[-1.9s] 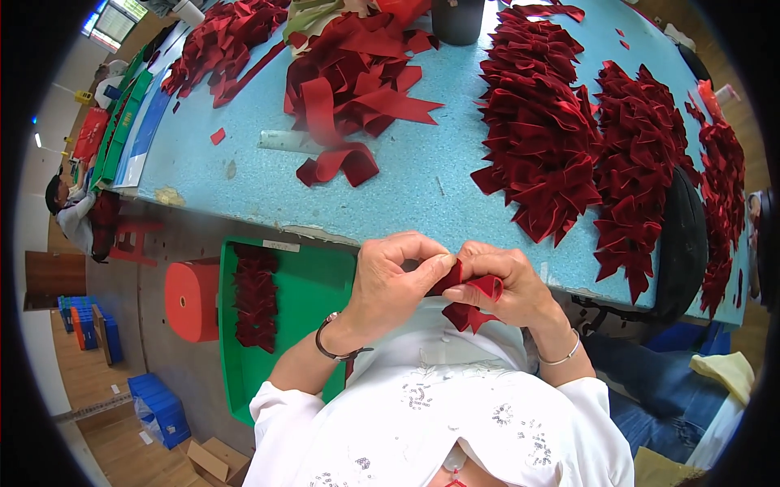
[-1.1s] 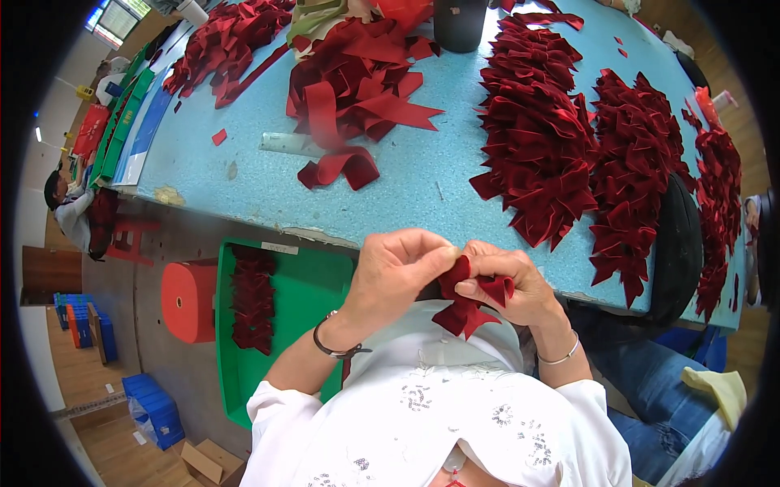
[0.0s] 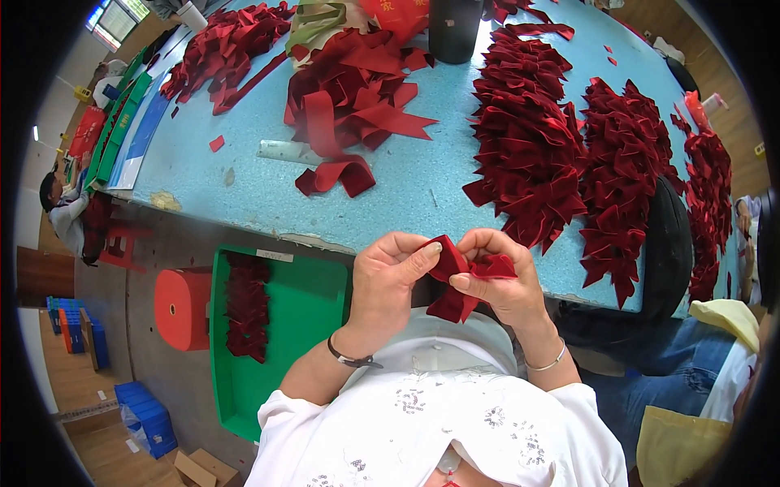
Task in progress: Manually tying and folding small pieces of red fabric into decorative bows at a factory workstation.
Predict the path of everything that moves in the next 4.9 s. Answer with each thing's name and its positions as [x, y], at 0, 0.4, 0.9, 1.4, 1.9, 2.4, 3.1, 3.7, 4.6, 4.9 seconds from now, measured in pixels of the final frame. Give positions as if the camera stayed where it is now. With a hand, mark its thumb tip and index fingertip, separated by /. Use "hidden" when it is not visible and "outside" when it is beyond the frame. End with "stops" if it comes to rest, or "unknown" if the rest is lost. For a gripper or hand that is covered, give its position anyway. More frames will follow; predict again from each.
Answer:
red velvet ribbon bow: [462, 276] [469, 271] [459, 274] [459, 270] [454, 264] [476, 261] [451, 223] [442, 236] [465, 247] [462, 249]
left hand: [428, 247]/[429, 244] [447, 249]/[448, 235] [433, 242]/[435, 242] [437, 258]/[436, 253] [434, 239]/[422, 232] [403, 210]/[388, 194] [452, 264]/[440, 223] [435, 259]/[436, 237] [419, 201]/[420, 188] [442, 231]/[443, 212]
right hand: [451, 283]/[459, 250] [462, 272]/[467, 244] [450, 277]/[456, 247] [451, 271]/[452, 244] [449, 264]/[450, 240] [466, 269]/[469, 240] [443, 247]/[461, 193] [446, 247]/[438, 226] [458, 259]/[458, 247] [453, 258]/[452, 244]

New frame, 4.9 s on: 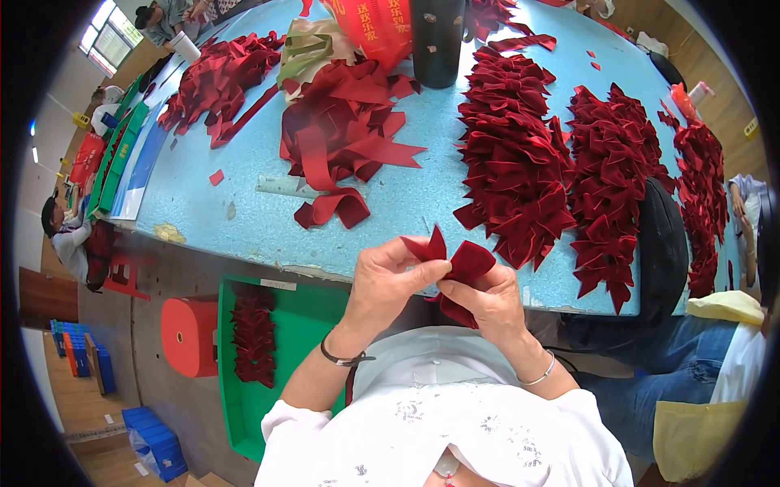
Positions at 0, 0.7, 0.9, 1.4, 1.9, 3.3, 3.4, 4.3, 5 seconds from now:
red velvet ribbon bow: [453, 273] [452, 278] [465, 264] [470, 262] [464, 269] [451, 268] [452, 268] [448, 269] [429, 264]
left hand: [433, 258]/[434, 239] [438, 257]/[435, 246] [410, 225]/[406, 216] [444, 287]/[448, 278] [438, 285]/[437, 286] [429, 279]/[432, 272] [427, 279]/[432, 273] [419, 267]/[421, 267] [407, 232]/[407, 228]
right hand: [446, 282]/[444, 269] [443, 282]/[438, 276] [465, 265]/[461, 260] [476, 254]/[464, 249] [460, 277]/[455, 254] [443, 275]/[443, 258] [443, 275]/[443, 258] [437, 283]/[435, 265] [450, 263]/[445, 262]

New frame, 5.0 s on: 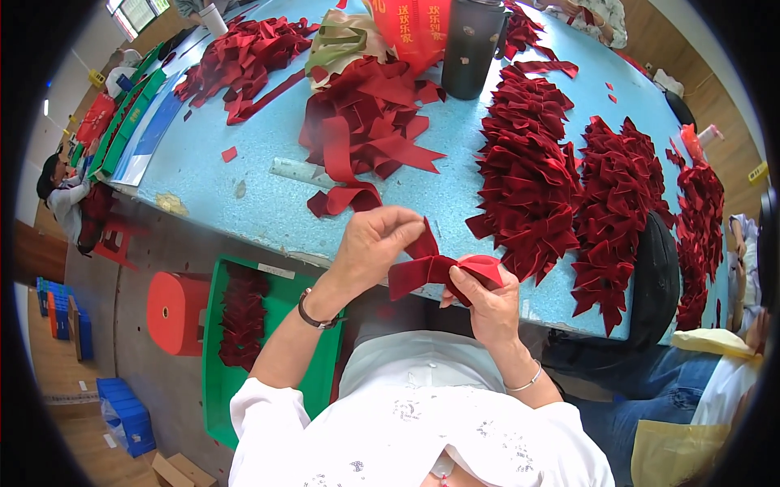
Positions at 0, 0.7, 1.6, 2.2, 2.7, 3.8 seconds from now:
red velvet ribbon bow: [439, 268] [417, 266] [421, 273] [420, 271] [411, 261] [431, 242]
left hand: [422, 234]/[421, 230] [411, 263]/[411, 257] [415, 262]/[422, 258] [422, 274]/[422, 266] [402, 255]/[404, 249] [416, 258]/[432, 232]
right hand: [459, 269]/[454, 268] [455, 269]/[458, 261] [453, 287]/[448, 287] [450, 281]/[449, 281] [457, 281]/[448, 298] [440, 242]/[445, 231]

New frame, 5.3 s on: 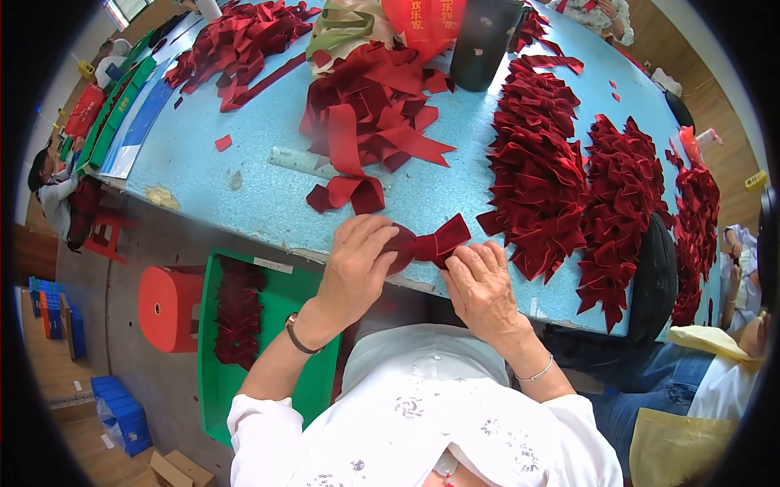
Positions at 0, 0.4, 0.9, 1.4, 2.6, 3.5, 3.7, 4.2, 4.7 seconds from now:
red velvet ribbon bow: [425, 247] [429, 243] [431, 244] [435, 247] [430, 247] [431, 248] [435, 248] [438, 248] [445, 245]
left hand: [392, 256]/[395, 229] [414, 269]/[425, 247] [414, 274]/[438, 247] [413, 274]/[439, 247] [445, 315]/[452, 271] [423, 308]/[429, 279] [401, 280]/[406, 258] [423, 269]/[434, 252] [428, 269]/[441, 246]
right hand: [450, 275]/[452, 259] [454, 273]/[450, 260] [455, 277]/[452, 266] [469, 293]/[472, 288] [465, 254]/[461, 245] [480, 246]/[476, 236] [484, 247]/[486, 236] [447, 283]/[448, 265] [434, 290]/[442, 278]

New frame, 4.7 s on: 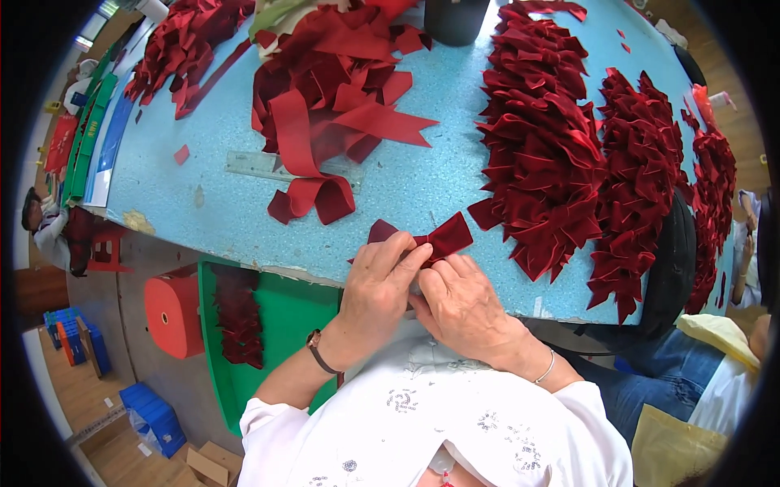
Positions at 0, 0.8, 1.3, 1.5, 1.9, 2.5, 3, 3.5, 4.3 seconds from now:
red velvet ribbon bow: [429, 242] [401, 254] [406, 244] [407, 243] [406, 245] [406, 246] [401, 245] [451, 223] [392, 221]
left hand: [411, 271]/[424, 246] [354, 256]/[353, 243] [381, 226]/[367, 211] [389, 227]/[373, 211] [385, 241]/[378, 224] [369, 205]/[367, 195] [358, 280]/[351, 273] [406, 237]/[398, 226] [388, 192]/[384, 192]
right hand: [421, 293]/[427, 283] [420, 265]/[424, 262] [414, 261]/[413, 256] [412, 262]/[412, 257] [413, 266]/[413, 261] [412, 262]/[410, 256] [405, 256]/[411, 249] [386, 259]/[391, 247] [389, 227]/[397, 223]

